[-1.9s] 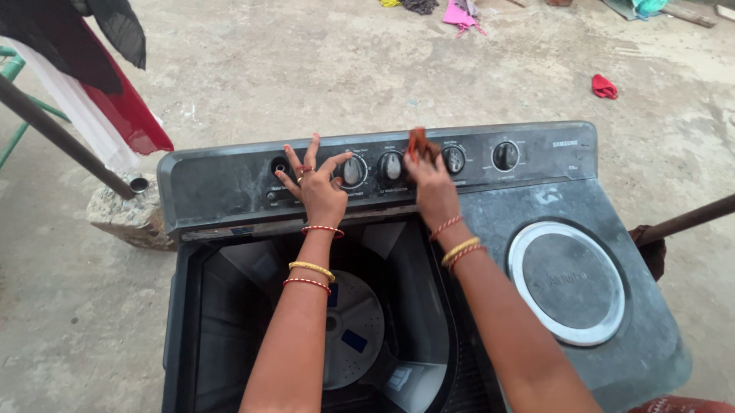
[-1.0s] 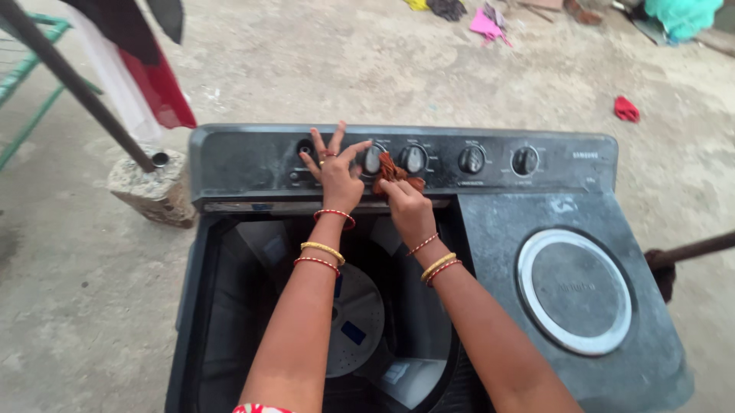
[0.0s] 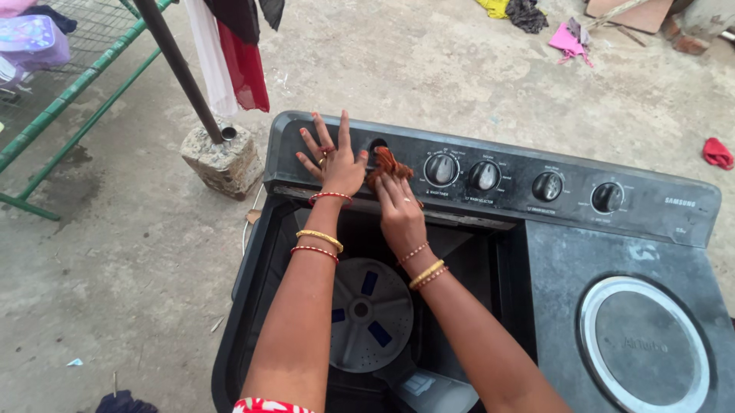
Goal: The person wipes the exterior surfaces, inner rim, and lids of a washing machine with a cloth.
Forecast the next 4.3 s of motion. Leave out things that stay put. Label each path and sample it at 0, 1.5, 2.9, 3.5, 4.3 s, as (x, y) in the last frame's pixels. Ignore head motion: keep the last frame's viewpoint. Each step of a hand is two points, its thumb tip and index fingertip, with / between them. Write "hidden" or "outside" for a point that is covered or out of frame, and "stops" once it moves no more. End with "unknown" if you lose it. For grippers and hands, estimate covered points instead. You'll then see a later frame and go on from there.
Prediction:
rust-orange cloth: (388, 168) (536, 208) (287, 153) (364, 132) (362, 140)
left hand: (365, 153)/(345, 111) (371, 144)/(350, 119) (294, 183)/(276, 166) (277, 183)/(277, 174) (273, 188)/(283, 182)
right hand: (388, 193)/(381, 176) (514, 224)/(524, 208) (291, 183)/(282, 165) (318, 188)/(354, 137) (307, 210)/(354, 145)

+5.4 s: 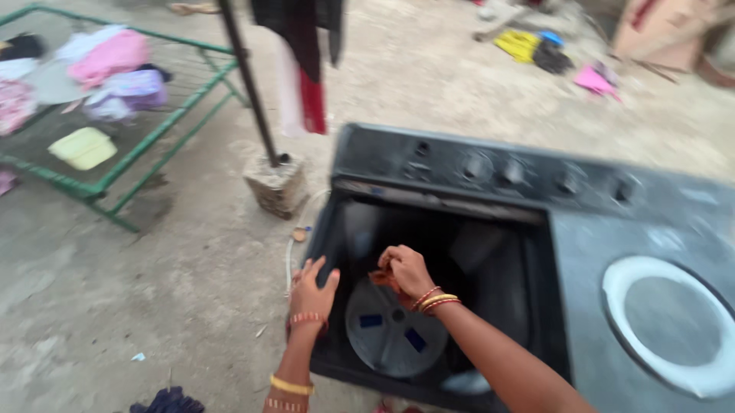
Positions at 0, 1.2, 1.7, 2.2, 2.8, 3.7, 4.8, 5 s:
rust-orange cloth: (385, 279) (502, 402) (484, 389) (467, 376) (332, 340) (319, 331) (332, 217) (316, 270)
left hand: (337, 274)/(321, 258) (407, 359)/(386, 354) (359, 343)/(365, 322) (338, 368)/(337, 339) (325, 332)/(332, 331) (291, 297)/(308, 277) (323, 325)/(310, 270) (317, 321)/(301, 261)
right hand: (392, 261)/(381, 267) outside/(499, 402) (347, 357)/(338, 339) (461, 388)/(463, 377) (325, 364)/(332, 354) (327, 340)/(322, 330) (332, 220)/(328, 220) (324, 281)/(321, 278)

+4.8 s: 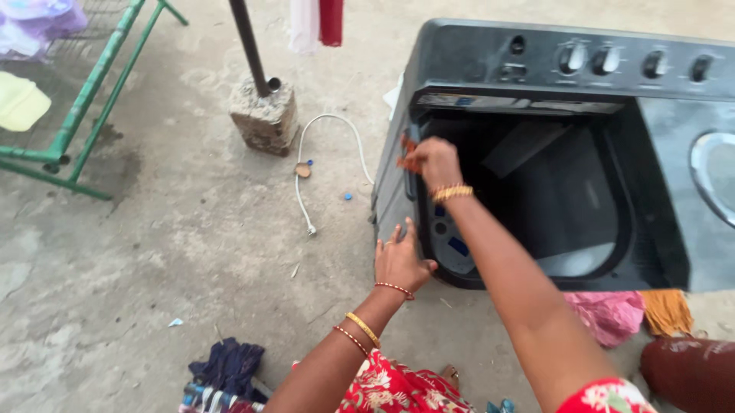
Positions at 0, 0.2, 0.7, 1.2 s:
rust-orange cloth: (409, 156) (410, 215) (405, 238) (398, 135)
left hand: (435, 267)/(406, 216) (426, 265)/(395, 209) (412, 252)/(391, 192) (415, 229)/(395, 212)
right hand: (408, 160)/(406, 161) (421, 224)/(417, 222) (416, 247)/(409, 246) (396, 141)/(399, 142)

